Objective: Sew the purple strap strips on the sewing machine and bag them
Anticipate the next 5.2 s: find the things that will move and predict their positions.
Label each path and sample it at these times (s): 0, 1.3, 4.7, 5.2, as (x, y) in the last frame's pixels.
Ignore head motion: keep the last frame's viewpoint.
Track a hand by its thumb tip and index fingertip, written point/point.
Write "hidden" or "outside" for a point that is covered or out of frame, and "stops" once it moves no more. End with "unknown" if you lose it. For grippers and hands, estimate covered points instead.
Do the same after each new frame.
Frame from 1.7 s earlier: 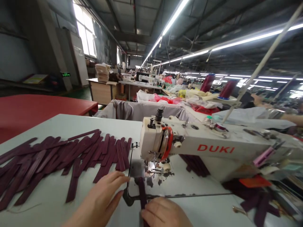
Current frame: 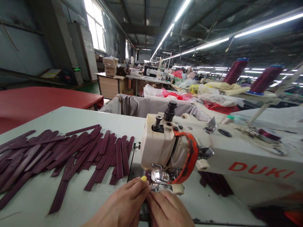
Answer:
purple strap strip: (148, 178) hidden (127, 158) (127, 158)
left hand: (137, 205)/(158, 190) (119, 175)/(136, 171) (132, 206)/(153, 192) (137, 202)/(155, 187)
right hand: (155, 206)/(147, 195) (202, 161)/(190, 154) (149, 217)/(145, 225) unknown

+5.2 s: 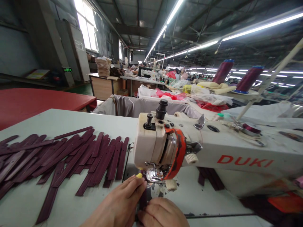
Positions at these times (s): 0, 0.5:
purple strap strip: (143, 197) (143, 182)

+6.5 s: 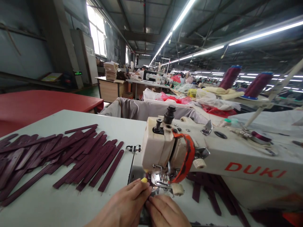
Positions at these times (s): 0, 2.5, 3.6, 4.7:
purple strap strip: (148, 182) (114, 171) stops
purple strap strip: hidden outside (147, 196) (143, 166)
left hand: (138, 205)/(156, 199) (117, 218)/(137, 201) (140, 206)/(156, 201) (149, 163)/(145, 163)
right hand: (157, 210)/(146, 202) outside (153, 221)/(145, 212) (161, 220)/(147, 212)

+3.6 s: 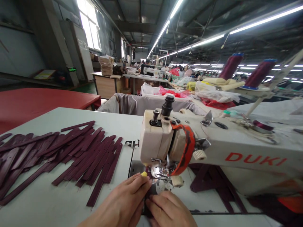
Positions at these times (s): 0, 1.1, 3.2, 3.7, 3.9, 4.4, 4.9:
purple strap strip: (147, 189) (143, 161) (149, 176) (130, 157) (123, 150) stops
purple strap strip: hidden hidden hidden (208, 179) (200, 193) (149, 210) (150, 206)
left hand: (141, 198)/(156, 192) (148, 156)/(145, 157) (138, 199)/(154, 186) (131, 160)/(145, 162) (118, 174)/(134, 164) (134, 201)/(157, 186) (137, 200)/(159, 187)
right hand: (153, 212)/(146, 204) (161, 210)/(148, 203) unknown

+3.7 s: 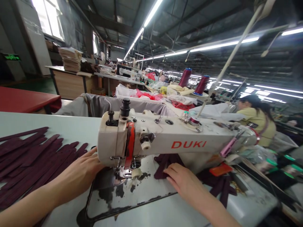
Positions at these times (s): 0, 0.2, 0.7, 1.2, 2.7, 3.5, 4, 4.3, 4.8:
purple strap strip: (89, 161) (81, 155) stops
purple strap strip: (169, 168) (159, 180) (107, 213) (108, 204) hidden (109, 195) (111, 194) (112, 187) (113, 172)
left hand: (96, 166)/(113, 165) (79, 183)/(99, 169) (98, 207)/(123, 185) (101, 205)/(125, 185) unknown
right hand: (173, 175)/(166, 174) (165, 183)/(156, 182) (119, 209)/(110, 209) (123, 201)/(113, 203) (123, 210)/(109, 214) (116, 209)/(111, 217) (118, 206)/(110, 212) (119, 203)/(110, 210) (171, 170)/(158, 171)

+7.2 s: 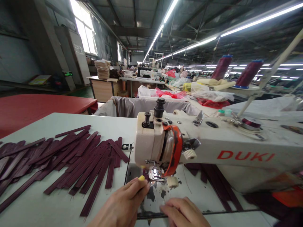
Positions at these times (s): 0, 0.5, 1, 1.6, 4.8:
purple strap strip: (146, 174) (144, 184) (142, 193) (146, 193) (125, 152)

